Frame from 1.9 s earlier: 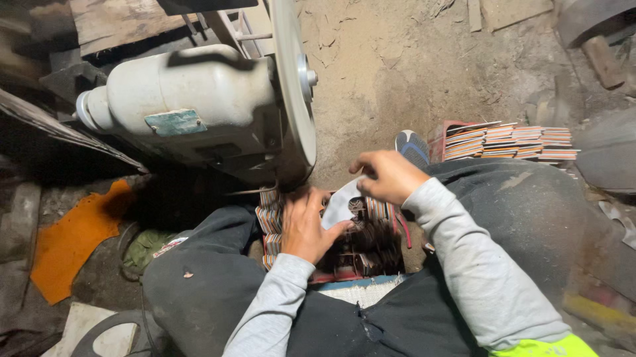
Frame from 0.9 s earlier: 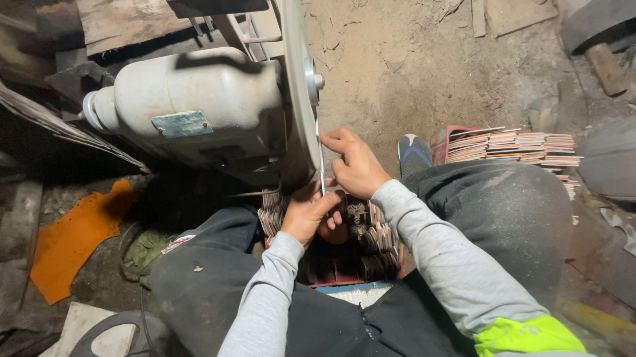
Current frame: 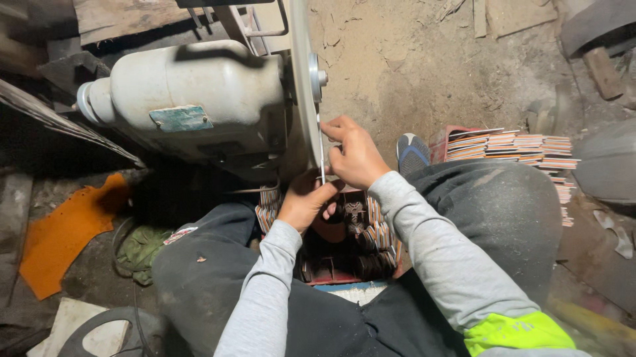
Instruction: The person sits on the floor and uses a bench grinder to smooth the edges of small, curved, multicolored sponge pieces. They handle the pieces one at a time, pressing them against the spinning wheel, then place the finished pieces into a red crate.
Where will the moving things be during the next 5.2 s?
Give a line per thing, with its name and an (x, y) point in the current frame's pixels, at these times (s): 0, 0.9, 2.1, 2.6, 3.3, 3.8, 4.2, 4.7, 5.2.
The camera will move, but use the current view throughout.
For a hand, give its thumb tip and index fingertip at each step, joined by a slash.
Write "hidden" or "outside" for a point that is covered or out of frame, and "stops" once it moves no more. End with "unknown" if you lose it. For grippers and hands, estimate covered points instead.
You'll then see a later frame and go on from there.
white curved sponge piece: (321, 151) (322, 157) (319, 182) (316, 150) (336, 189) (337, 184) (328, 196) (323, 195) (331, 168)
orange curved sponge piece: (332, 233) (332, 233) (332, 233) (332, 233) (332, 233) (326, 224) (326, 226) (323, 221) (336, 232)
left hand: (339, 186)/(337, 175) (345, 192)/(341, 184) (344, 218)/(333, 194) (343, 188)/(337, 175) (325, 207)/(310, 182) (329, 211)/(312, 205) (328, 218)/(314, 203) (326, 214)/(309, 200) (343, 219)/(317, 186)
right hand: (338, 149)/(322, 126) (341, 156)/(325, 134) (349, 180)/(333, 164) (345, 151)/(328, 132) (364, 184)/(360, 181) (355, 196)/(354, 188) (351, 213)/(353, 206) (338, 215)/(344, 192) (342, 178)/(351, 167)

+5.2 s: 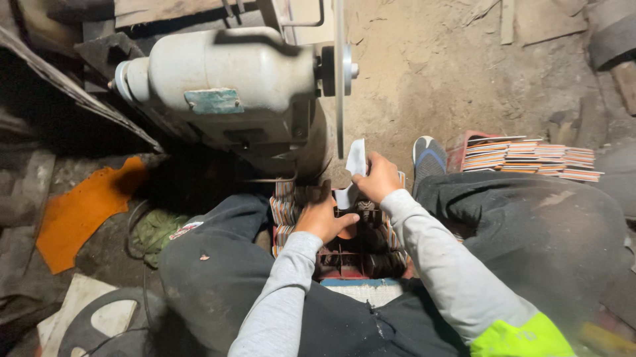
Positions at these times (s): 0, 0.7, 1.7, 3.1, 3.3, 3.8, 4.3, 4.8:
white curved sponge piece: (356, 164) (368, 148) (359, 179) (375, 207) stops
orange curved sponge piece: (347, 231) (347, 231) hidden (344, 191) (369, 197) (341, 149) (340, 155) (345, 157)
left hand: (357, 217)/(331, 183) (353, 192)/(355, 173) (347, 231)/(336, 198) (336, 197)/(325, 181) (355, 221)/(362, 216) (351, 187)/(352, 181) (351, 194)/(349, 179) (354, 198)/(350, 180)
right hand: (357, 176)/(366, 166) (358, 148)/(347, 122) (362, 179)/(363, 162) (370, 193)/(364, 185) (394, 182)/(385, 177) (353, 154)/(349, 128) (360, 159)/(345, 135) (362, 160)/(346, 132)

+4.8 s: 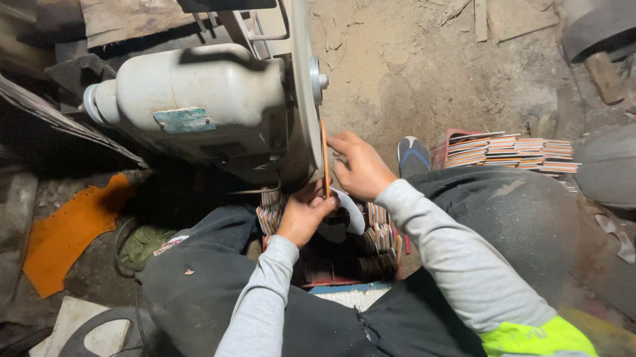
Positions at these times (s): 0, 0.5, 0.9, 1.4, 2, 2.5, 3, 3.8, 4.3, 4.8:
orange curved sponge piece: (325, 161) (329, 169) (321, 151) (331, 179) (320, 153) (333, 188) (321, 149) (335, 196) (325, 162) (332, 190)
left hand: (337, 201)/(332, 182) (337, 212)/(334, 191) (331, 184)/(333, 185) (335, 221)/(326, 195) (329, 189)/(331, 189) (334, 231)/(323, 206) (331, 185)/(331, 180) (356, 240)/(335, 227) (337, 207)/(338, 192) (368, 237)/(348, 222)
right hand: (339, 163)/(323, 137) (348, 174)/(331, 152) (337, 155)/(321, 130) (352, 176)/(334, 162) (334, 162)/(322, 130) (354, 195)/(337, 182) (336, 157)/(319, 121) (345, 217)/(327, 185) (340, 176)/(328, 136) (355, 199)/(357, 185)

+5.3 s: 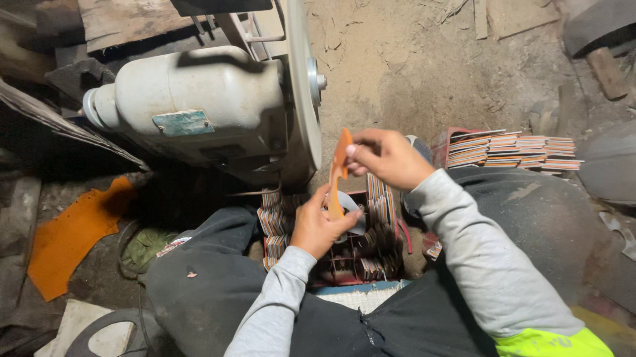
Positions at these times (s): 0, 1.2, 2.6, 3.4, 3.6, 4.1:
orange curved sponge piece: (338, 172) (333, 177) (325, 169) (324, 152) (325, 171) (333, 166)
left hand: (358, 213)/(335, 181) (352, 217)/(336, 190) (344, 213)/(340, 191) (342, 190)/(343, 182) (348, 217)/(341, 196) (351, 208)/(340, 184)
right hand: (348, 151)/(342, 144) (351, 175)/(336, 166) (337, 170)/(321, 148) (339, 157)/(320, 130) (344, 176)/(325, 156) (348, 167)/(334, 150)

